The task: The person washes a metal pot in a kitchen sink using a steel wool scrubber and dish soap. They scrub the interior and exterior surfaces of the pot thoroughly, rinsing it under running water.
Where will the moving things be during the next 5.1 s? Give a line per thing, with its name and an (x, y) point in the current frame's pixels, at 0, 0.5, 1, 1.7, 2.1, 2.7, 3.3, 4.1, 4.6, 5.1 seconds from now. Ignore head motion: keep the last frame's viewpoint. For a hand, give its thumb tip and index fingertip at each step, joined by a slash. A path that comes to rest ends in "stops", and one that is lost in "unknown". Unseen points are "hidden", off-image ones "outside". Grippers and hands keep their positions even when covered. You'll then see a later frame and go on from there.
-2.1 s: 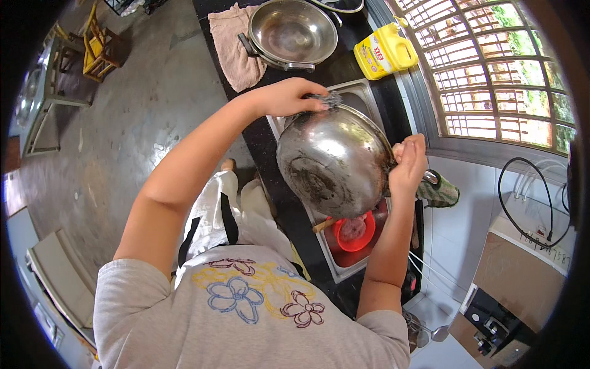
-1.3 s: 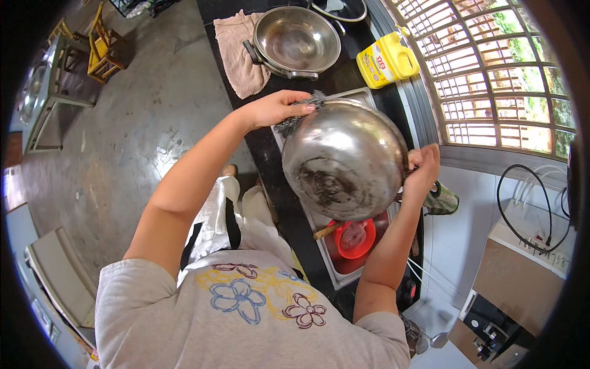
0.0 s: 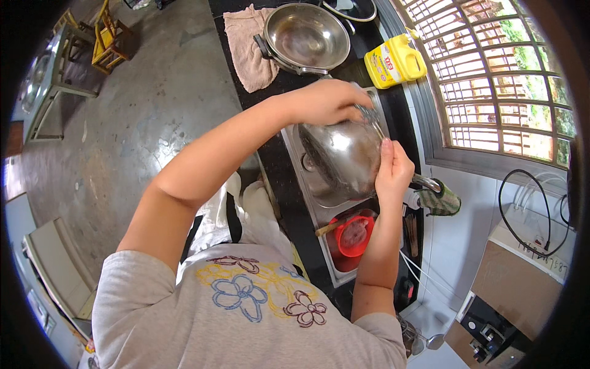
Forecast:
steel pot with scorched bottom: (344, 150) (345, 134) (363, 124) (359, 134) (355, 141) (342, 146) (287, 146) (293, 126) (289, 130) (287, 129)
steel wool scrubber: (366, 113) (352, 88) (364, 160) (369, 141) (357, 118) (351, 97) (295, 139) (303, 123) (303, 132) (291, 125)
left hand: (355, 115)/(362, 104) (345, 100)/(354, 78) (348, 157)/(376, 135) (360, 151)/(381, 125) (359, 118)/(375, 90) (346, 107)/(356, 80) (299, 141)/(301, 126) (309, 127)/(312, 125) (306, 140)/(312, 136) (294, 128)/(296, 123)
right hand: (385, 139)/(382, 155) (370, 149)/(359, 159) (391, 152)/(374, 151) (408, 167)/(396, 150) (407, 169)/(397, 154) (394, 166)/(384, 151) (342, 140)/(319, 134) (341, 123)/(328, 122) (335, 130)/(320, 126) (332, 111)/(319, 117)

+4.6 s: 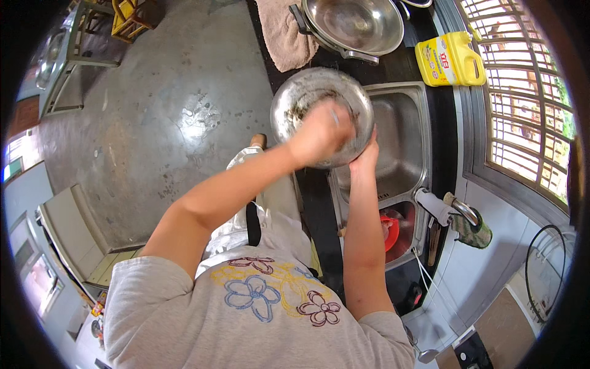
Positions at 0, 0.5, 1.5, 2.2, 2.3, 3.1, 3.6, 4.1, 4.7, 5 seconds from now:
steel pot with scorched bottom: (323, 117) (321, 115) (326, 118) (365, 173) (364, 172) (370, 176) (364, 182) (383, 169) (387, 154) (371, 160)
steel wool scrubber: (341, 127) (328, 117) (343, 124) (423, 151) (423, 151) (427, 158) (400, 158) (459, 162) (456, 149) (426, 144)
left hand: (343, 137)/(351, 134) (330, 121)/(334, 116) (281, 103)/(299, 106) (366, 134)/(360, 144) (366, 133)/(357, 143) (367, 116)/(370, 142) (377, 120)/(372, 149) (399, 145)/(386, 148) (373, 113)/(376, 120) (374, 123)/(363, 132)
right hand: (375, 124)/(359, 117) (374, 102)/(358, 106) (331, 132)/(343, 119) (408, 140)/(416, 139) (412, 143)/(422, 143) (415, 145)/(420, 148) (389, 150)/(396, 153) (448, 149)/(446, 146) (448, 136)/(454, 138) (415, 132)/(422, 128)

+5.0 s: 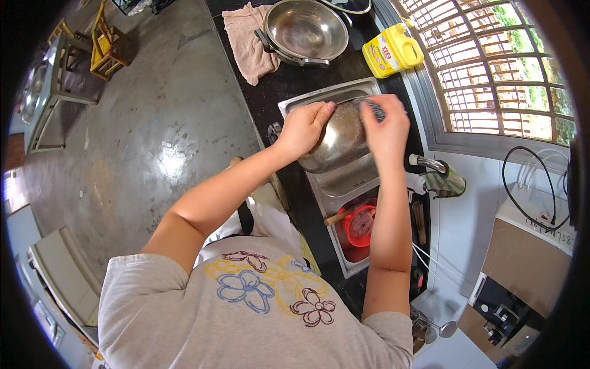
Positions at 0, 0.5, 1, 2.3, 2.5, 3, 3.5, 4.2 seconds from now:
steel pot with scorched bottom: (336, 137) (334, 146) (333, 143) (354, 112) (351, 112) (357, 111) (348, 125) (313, 135)
steel wool scrubber: (376, 112) (335, 132) (342, 124) (339, 148) (365, 110) (342, 140) (363, 115) (345, 136)
left hand: (332, 105)/(325, 118) (312, 91)/(331, 115) (307, 89)/(328, 111) (333, 98)/(345, 107) (337, 95)/(348, 105) (329, 94)/(345, 103) (305, 92)/(323, 102) (273, 105)/(289, 114)
right hand: (365, 104)/(370, 101) (330, 132)/(332, 123) (335, 126)/(339, 118) (330, 151)/(334, 141) (356, 114)/(360, 98) (332, 144)/(332, 134) (361, 122)/(367, 107) (335, 130)/(339, 127)

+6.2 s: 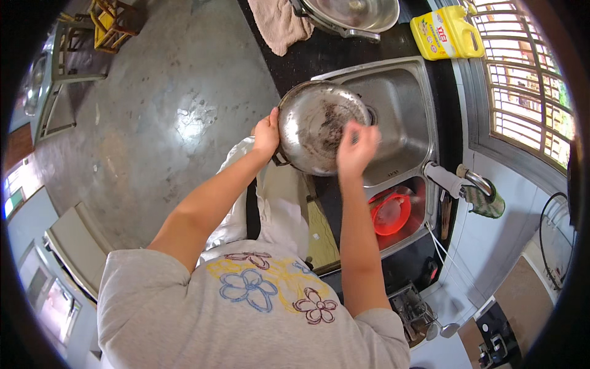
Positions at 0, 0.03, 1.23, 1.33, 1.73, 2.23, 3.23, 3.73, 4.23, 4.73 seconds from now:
steel pot with scorched bottom: (323, 128) (325, 129) (362, 107) (381, 110) (369, 105) (349, 108) (397, 116) (390, 124) (378, 126) (406, 134)
steel wool scrubber: (356, 137) (362, 133) (375, 163) (379, 160) (352, 123) (361, 106) (386, 159) (413, 159) (436, 160) (388, 143)
left hand: (277, 107)/(283, 121) (279, 108)/(285, 122) (308, 123)/(312, 120) (316, 135)/(307, 105) (315, 133)/(305, 88) (309, 133)/(305, 117) (347, 137)/(353, 89) (332, 84)/(352, 101) (355, 78)/(348, 96) (385, 99)/(374, 112)
right hand: (335, 133)/(337, 132) (342, 129)/(344, 129) (387, 131)/(393, 120) (387, 129)/(395, 118) (341, 118)/(344, 110) (361, 122)/(360, 112) (398, 122)/(403, 111) (442, 163)/(427, 149) (437, 151)/(443, 145) (381, 137)/(387, 135)

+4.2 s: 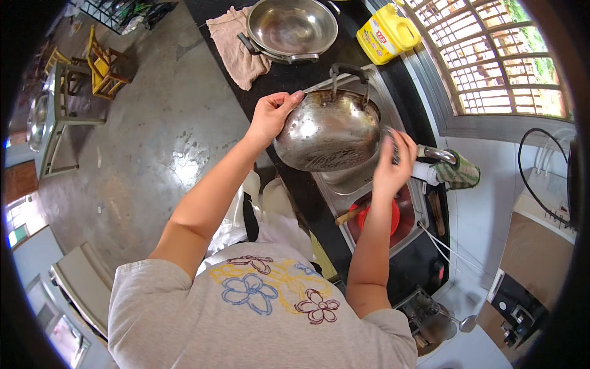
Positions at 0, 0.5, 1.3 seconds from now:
steel pot with scorched bottom: (328, 129) (354, 129) (339, 127)
steel wool scrubber: (392, 147) (332, 137) (318, 147)
left hand: (299, 93)/(298, 110) (326, 104)/(322, 118) (282, 105)/(302, 112)
right hand: (390, 137)/(395, 131) (325, 134)/(328, 130) (326, 133)/(333, 135)

